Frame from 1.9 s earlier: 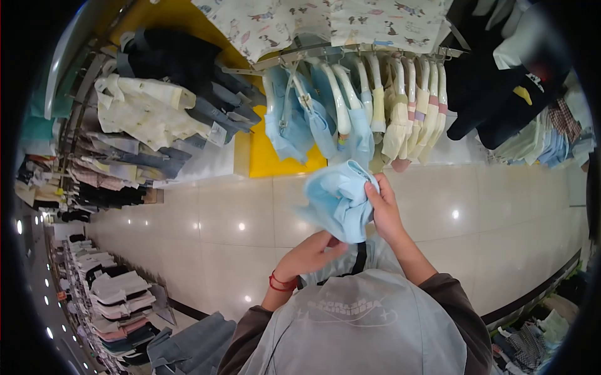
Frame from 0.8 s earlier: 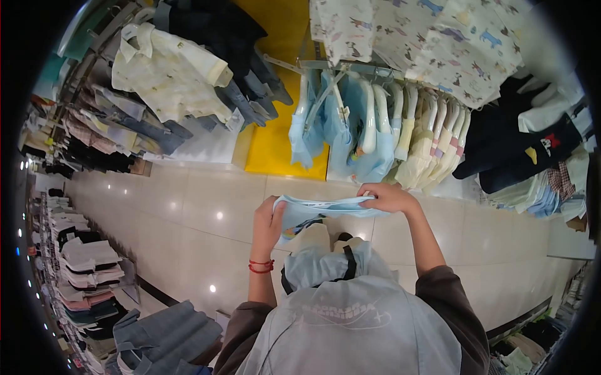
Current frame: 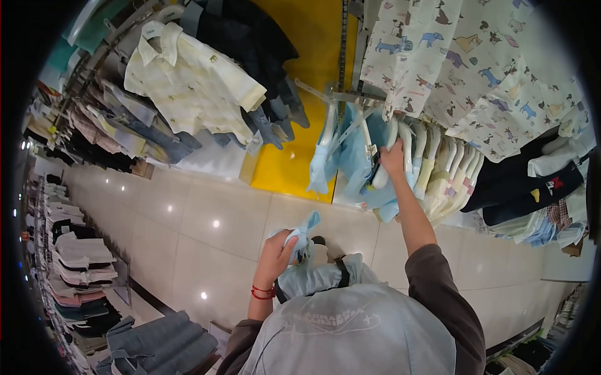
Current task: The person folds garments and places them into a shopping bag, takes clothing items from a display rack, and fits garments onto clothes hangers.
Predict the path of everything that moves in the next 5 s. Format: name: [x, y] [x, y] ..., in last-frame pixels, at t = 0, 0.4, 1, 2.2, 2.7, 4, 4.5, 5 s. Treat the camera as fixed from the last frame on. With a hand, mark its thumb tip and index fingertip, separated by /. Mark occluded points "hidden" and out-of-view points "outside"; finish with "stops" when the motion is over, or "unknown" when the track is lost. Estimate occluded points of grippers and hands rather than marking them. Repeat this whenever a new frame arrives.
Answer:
light blue T-shirt: [301, 236] [302, 237] [311, 228] [378, 294] [380, 311] [342, 300] [374, 298] [376, 309]
white plastic hanger: [391, 139] [398, 134] [388, 243] [407, 299] [423, 316] [391, 302] [365, 287] [374, 291]
left hand: [296, 239]/[298, 236] [287, 231]/[288, 226] [305, 238]/[311, 226] [370, 302]/[380, 285] [366, 311]/[374, 295] [385, 310]/[385, 296] [361, 297]/[344, 288] [367, 302]/[355, 290]
right hand: [381, 147]/[395, 140] [409, 163]/[416, 153] [406, 254]/[416, 244] [414, 305]/[418, 295] [440, 321]/[439, 310] [395, 311]/[383, 294] [410, 303]/[412, 286] [439, 285]/[465, 266]

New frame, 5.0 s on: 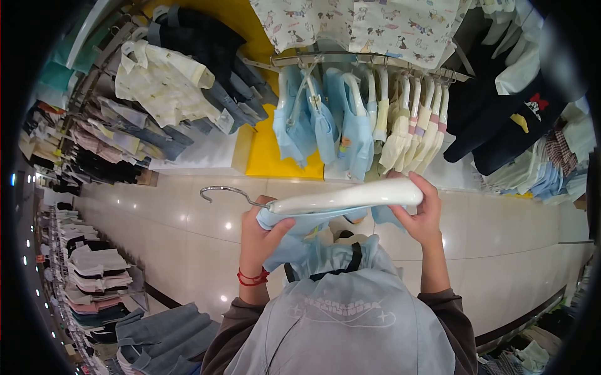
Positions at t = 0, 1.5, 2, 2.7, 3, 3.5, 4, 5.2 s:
light blue T-shirt: [305, 228] [320, 237] [324, 244] [326, 242] [346, 245] [319, 230] [304, 194] [255, 179]
white plastic hanger: [296, 203] [301, 226] [287, 233] [283, 228] [299, 243] [337, 231] [324, 183] [259, 170]
left hand: [295, 220]/[282, 207] [312, 239]/[297, 219] [286, 245]/[265, 227] [290, 242]/[268, 228] [303, 259]/[288, 239] [347, 240]/[335, 215] [312, 198]/[308, 177] [257, 173]/[255, 160]
right hand: [390, 204]/[412, 172] [398, 232]/[394, 206] [421, 233]/[418, 226] [426, 234]/[423, 238] [426, 232]/[424, 235] [342, 245]/[329, 207] [322, 193]/[321, 181] [265, 177]/[265, 162]

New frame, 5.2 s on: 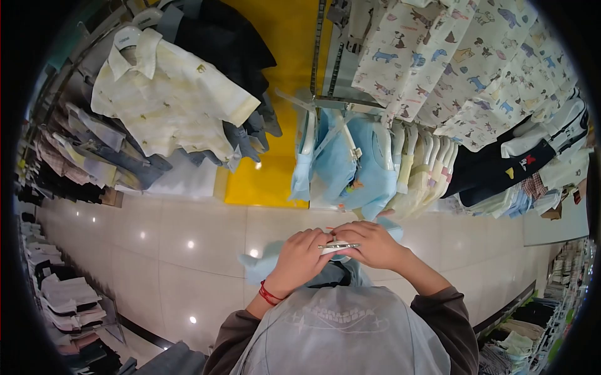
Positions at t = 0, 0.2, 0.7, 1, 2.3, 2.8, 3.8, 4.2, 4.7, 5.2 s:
light blue T-shirt: [331, 259] [314, 261] [292, 262] [298, 260] [301, 257] [292, 258] [292, 256] [292, 253] [292, 257] [292, 268]
white plastic hanger: [334, 248] [319, 253] [292, 255] [295, 254] [281, 253] [279, 250] [278, 246] [279, 240] [294, 241] [309, 252]
light blue shorts on a clip hanger: [338, 159] [338, 159] [338, 159] [338, 159] [338, 159] [330, 152] [345, 167] [353, 181] [331, 196] [326, 188]
light blue printed T-shirt on a hanger: [373, 173] [373, 173] [371, 176] [355, 174] [348, 174] [362, 161] stops
left hand: [332, 252]/[329, 238] [315, 260]/[307, 252] [283, 263]/[282, 253] [287, 261]/[286, 250] [284, 259]/[275, 249] [282, 258]/[270, 246] [281, 255]/[270, 244] [281, 246]/[271, 240] [297, 250]/[283, 234] [313, 256]/[303, 243]
right hand: [341, 255]/[339, 240] [338, 229]/[336, 215] [377, 173]/[393, 156] [338, 190]/[353, 165] [339, 175]/[359, 157] [328, 127]/[346, 117] [349, 131]/[350, 123] [366, 161]/[369, 139] [349, 214]/[339, 205] [341, 214]/[327, 201]

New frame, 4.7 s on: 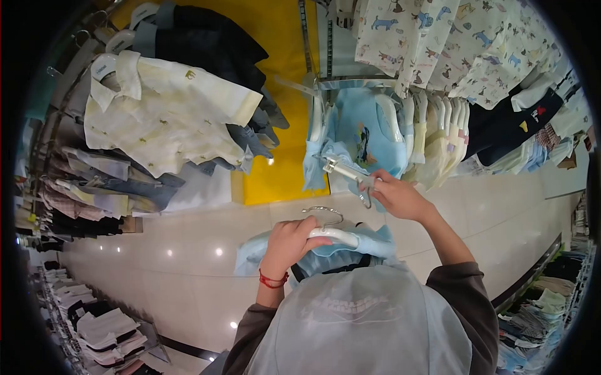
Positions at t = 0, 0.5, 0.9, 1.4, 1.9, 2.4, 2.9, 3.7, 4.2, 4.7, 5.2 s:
light blue T-shirt: [327, 251] [329, 263] [338, 265] [345, 273] [354, 279] [358, 280] [359, 278] [360, 265] [362, 261] [372, 257] [373, 259]
white plastic hanger: [326, 233] [344, 242] [350, 241] [358, 251] [368, 261] [369, 263] [371, 260] [365, 240] [366, 238] [378, 234] [388, 243]
light blue shorts on a clip hanger: [353, 178] [348, 174] [351, 170] [363, 178] [373, 184] [379, 190] [382, 184] [366, 193] [357, 195] [354, 196] [370, 178]
left hand: [331, 243]/[313, 228] [349, 246]/[336, 234] [355, 245]/[343, 236] [362, 255]/[350, 246] [370, 266]/[360, 256] [372, 268]/[361, 258] [374, 264]/[364, 254] [366, 242]/[352, 235] [369, 241]/[353, 232] [381, 238]/[371, 226] [394, 248]/[381, 235]
right hand: [376, 195]/[365, 188] [369, 196]/[353, 185] [368, 192]/[354, 182] [381, 201]/[365, 190] [388, 209]/[373, 195] [385, 213]/[376, 204] [390, 207]/[380, 196] [375, 216]/[375, 206] [376, 217]/[368, 208] [369, 220]/[359, 209] [368, 187]/[382, 168]

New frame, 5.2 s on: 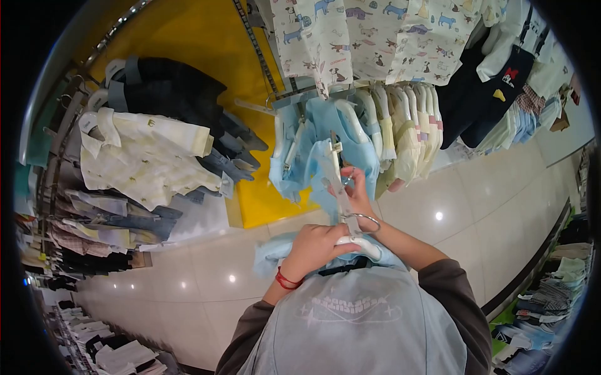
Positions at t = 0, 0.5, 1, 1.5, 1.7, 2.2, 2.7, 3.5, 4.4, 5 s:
light blue T-shirt: [338, 261] [334, 267] [330, 274] [327, 280] [331, 280] [340, 280] [347, 276] [360, 230] [347, 219] [326, 197]
white plastic hanger: [351, 243] [353, 252] [342, 257] [340, 266] [343, 267] [348, 267] [344, 261] [390, 231] [376, 139] [379, 154]
light blue shorts on a clip hanger: [332, 183] [345, 184] [344, 209] [359, 226] [365, 225] [365, 236] [350, 239] hidden [375, 238] [346, 216]
left hand: [357, 247]/[344, 236] [359, 259]/[342, 246] [346, 265]/[330, 253] [346, 277]/[329, 259] [348, 277]/[333, 257] [348, 275]/[335, 257] [343, 271]/[327, 250] [393, 244]/[386, 212] [351, 84]/[380, 123] [282, 142]/[295, 139]
right hand: [331, 192]/[343, 171] [346, 186]/[359, 172] [374, 180]/[372, 190] [357, 218]/[350, 221] [353, 225]/[345, 228] [357, 249]/[345, 252] [362, 252]/[353, 231] [365, 230]/[357, 206] [409, 142]/[406, 94] [407, 165]/[409, 152]

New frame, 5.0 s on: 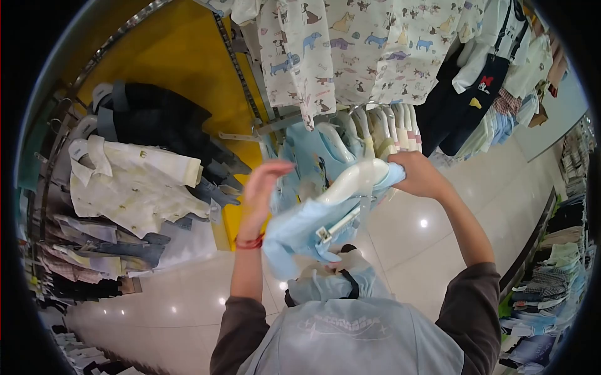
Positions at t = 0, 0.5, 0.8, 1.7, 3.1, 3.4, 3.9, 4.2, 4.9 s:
light blue T-shirt: [315, 220] [331, 203] [349, 238] [294, 214] [334, 187] [328, 190] [323, 184] [328, 186] [328, 193]
white plastic hanger: [362, 175] [374, 203] [371, 236] [292, 256] [326, 141] [318, 147] [323, 153] [323, 153] hidden
light blue shorts on a clip hanger: [335, 236] [353, 237] [360, 266] [309, 223] hidden hidden hidden hidden hidden
left hand: [272, 173]/[284, 168] [347, 238]/[344, 220] [335, 279]/[332, 258] [298, 297]/[288, 285] [339, 159]/[330, 156] [331, 163]/[325, 162] [325, 179]/[321, 177] [324, 179]/[322, 181] [294, 190]/[280, 183]
right hand: [389, 184]/[390, 172] [399, 240]/[398, 227] [411, 246]/[410, 238] [337, 218]/[347, 185] [327, 156]/[318, 156] [327, 161]/[324, 163] [317, 198]/[324, 175] [334, 200]/[330, 186] [340, 218]/[339, 214]

